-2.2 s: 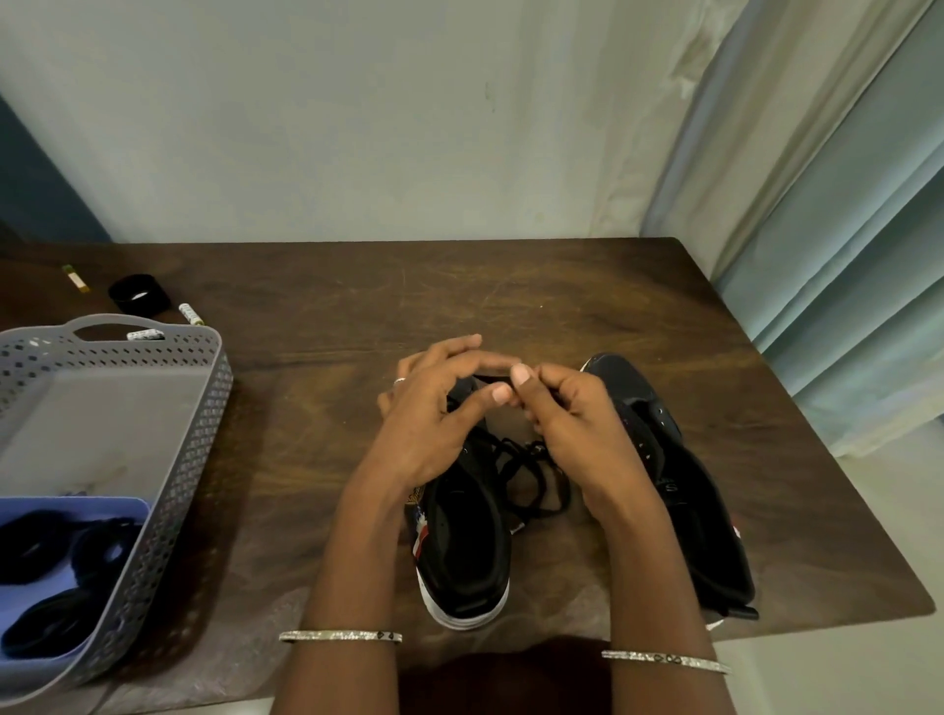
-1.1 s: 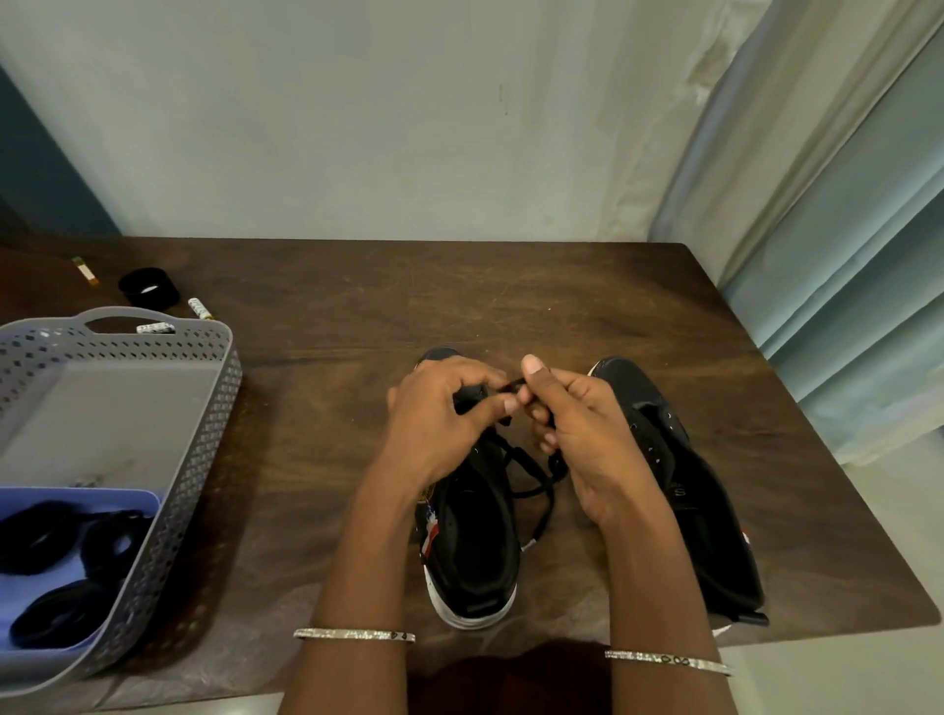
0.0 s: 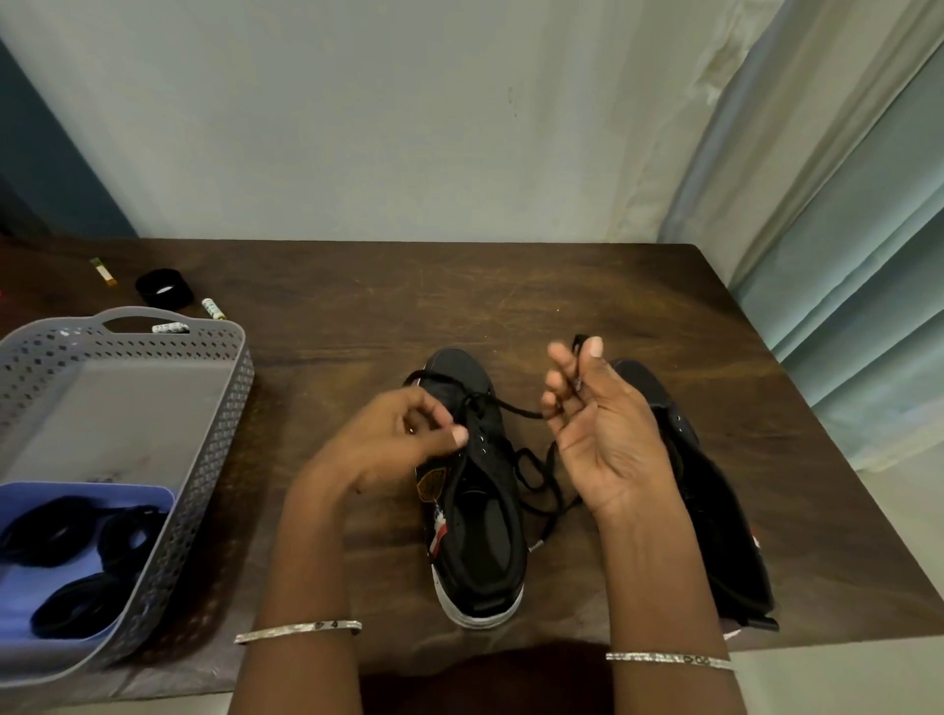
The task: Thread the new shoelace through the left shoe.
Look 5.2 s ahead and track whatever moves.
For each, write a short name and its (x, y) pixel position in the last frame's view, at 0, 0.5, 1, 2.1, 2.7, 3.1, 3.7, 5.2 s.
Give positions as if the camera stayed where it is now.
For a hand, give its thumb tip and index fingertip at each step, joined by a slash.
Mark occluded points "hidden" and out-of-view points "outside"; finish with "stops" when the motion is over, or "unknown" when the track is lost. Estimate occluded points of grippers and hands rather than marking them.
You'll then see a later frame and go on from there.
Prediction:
black shoelace: (524, 416) (497, 407) (470, 394) (455, 398) (454, 397) (454, 400) (437, 395) (417, 387)
left hand: (463, 434)/(449, 426) (468, 454)/(449, 417) (445, 418)/(438, 412) (438, 437)/(449, 429) (424, 421)/(440, 419) (432, 415)/(442, 417) (407, 357)/(419, 356) (396, 363)/(407, 368)
right hand: (584, 339)/(561, 341) (517, 358)/(497, 373) (461, 407)/(462, 398) (452, 416)/(457, 433) (448, 429)/(464, 420) (454, 425)/(455, 423) (449, 449)/(454, 434) (449, 450)/(451, 426)

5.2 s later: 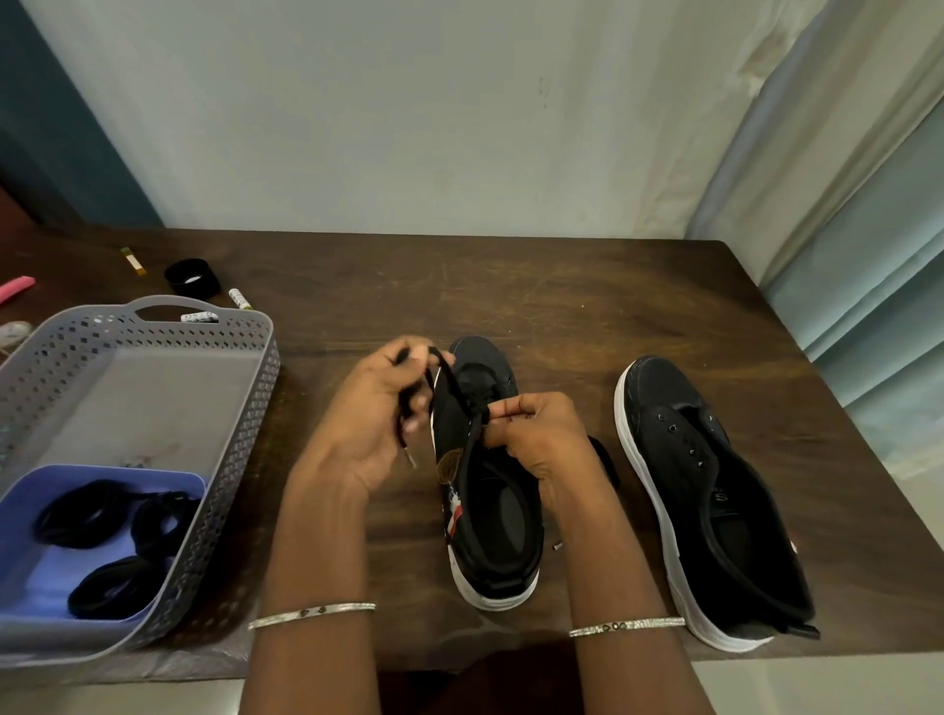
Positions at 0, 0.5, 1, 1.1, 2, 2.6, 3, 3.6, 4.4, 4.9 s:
black shoelace: (448, 380) (457, 404) (464, 405) (465, 405) (482, 403) (486, 405) (482, 405) (483, 406) (482, 405) (470, 406)
left hand: (427, 356)/(439, 361) (413, 335)/(377, 371) (439, 388)/(440, 379) (455, 409)/(459, 386) (462, 416)/(455, 391) (462, 402)/(463, 421) (456, 391)/(457, 437) (442, 407)/(450, 440) (455, 409)/(458, 422) (445, 406)/(450, 429)
right hand: (475, 444)/(478, 421) (474, 439)/(483, 414) (469, 442)/(482, 414) (471, 441)/(487, 415) (487, 430)/(502, 415) (523, 414)/(514, 432) (498, 411)/(507, 417) (504, 415)/(513, 427) (507, 416)/(514, 423) (474, 411)/(479, 404)

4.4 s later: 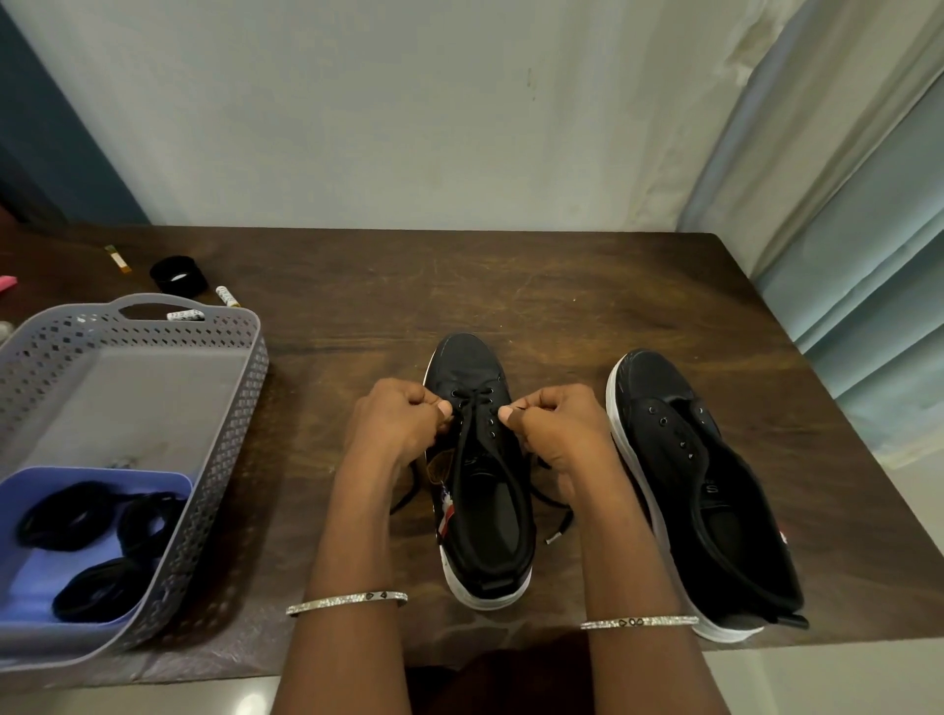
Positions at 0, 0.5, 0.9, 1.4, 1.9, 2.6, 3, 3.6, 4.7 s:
black shoelace: (472, 401) (460, 402) (468, 402) (471, 401) (440, 398) (507, 394) (527, 380) (484, 346) (475, 363)
left hand: (445, 405)/(449, 418) (436, 402)/(440, 425) (443, 407)/(445, 421) (448, 407)/(450, 421) (452, 348)/(462, 379) (443, 382)/(443, 382) (442, 370)/(441, 352) (390, 334)/(405, 339) (416, 369)/(440, 360)
right hand: (498, 411)/(504, 418) (464, 407)/(468, 400) (479, 421)/(489, 415) (505, 410)/(506, 419) (448, 373)/(452, 394) (582, 324)/(580, 354) (575, 328)/(578, 361) (555, 334)/(557, 368) (521, 359)/(501, 376)

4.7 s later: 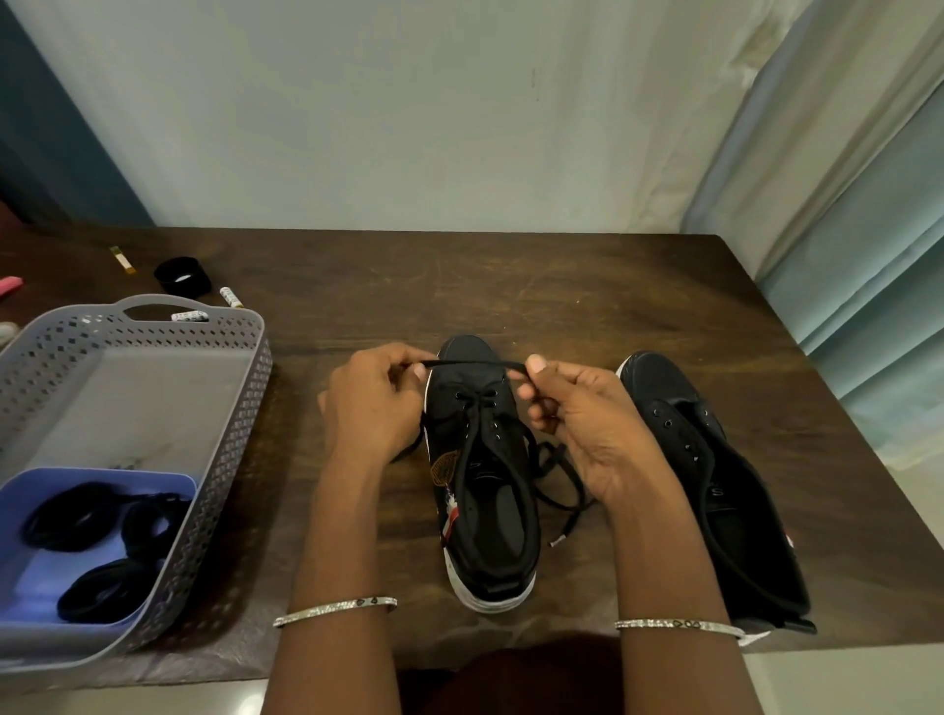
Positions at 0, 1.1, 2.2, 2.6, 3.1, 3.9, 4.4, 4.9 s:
black shoelace: (479, 364) (475, 392) (494, 398) (491, 398) (493, 398) (512, 384) (513, 422) (547, 432)
left hand: (420, 370)/(445, 361) (475, 388)/(479, 391) (489, 392)/(488, 396) (494, 402)/(497, 406) (490, 406)/(492, 408) (517, 447)/(431, 352) (511, 447)/(438, 359) (507, 438)/(473, 379)
right hand: (525, 361)/(505, 377) (491, 428)/(496, 420) (504, 417)/(499, 414) (495, 412)/(496, 412) (504, 412)/(498, 407) (535, 357)/(523, 360) (502, 410)/(499, 410) (550, 350)/(554, 356)

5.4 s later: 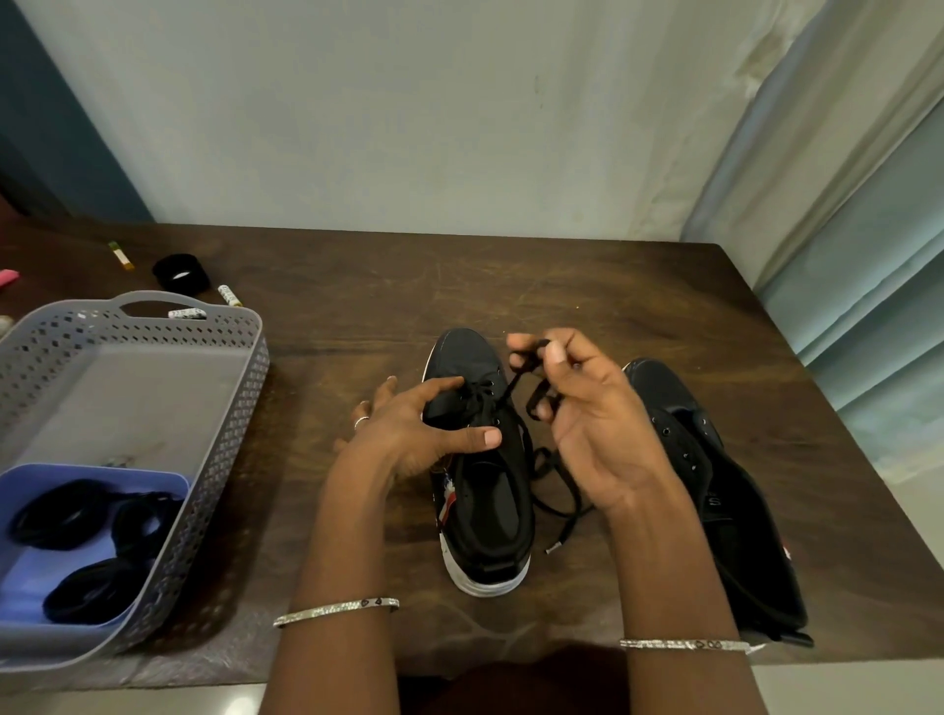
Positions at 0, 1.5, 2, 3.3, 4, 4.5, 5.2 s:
black shoelace: (534, 405) (538, 440) (541, 470) (545, 483) (550, 507) (550, 499) (552, 482)
left hand: (503, 450)/(471, 386) (504, 448)/(471, 384) (511, 445)/(477, 384) (479, 411)/(485, 401) (469, 399)/(477, 406) (459, 379)/(460, 375) (510, 436)/(512, 389)
right hand: (541, 347)/(534, 348) (517, 375)/(507, 388) (499, 401)/(509, 402) (498, 390)/(502, 399) (501, 390)/(503, 411) (515, 406)/(521, 446) (517, 391)/(519, 423)

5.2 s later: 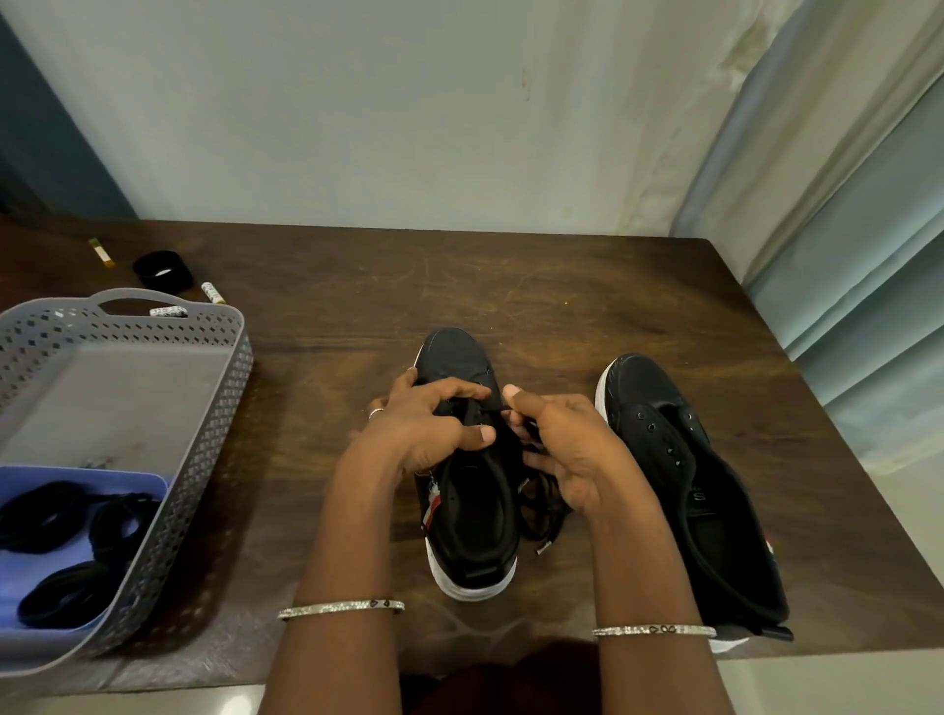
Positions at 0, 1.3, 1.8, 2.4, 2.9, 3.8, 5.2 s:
black shoelace: (537, 479) (536, 459) (540, 480) (538, 457) (549, 451) (549, 439) (530, 443)
left hand: (494, 433)/(497, 385) (490, 420)/(489, 376) (489, 436)/(489, 380) (481, 383)/(494, 361) (533, 375)/(537, 363) (520, 364)/(520, 366) (460, 347)/(469, 346)
right hand: (502, 387)/(504, 420) (523, 379)/(517, 429) (501, 409)/(501, 428) (515, 394)/(520, 434) (548, 341)/(531, 383) (527, 343)/(519, 382) (495, 370)/(481, 396)

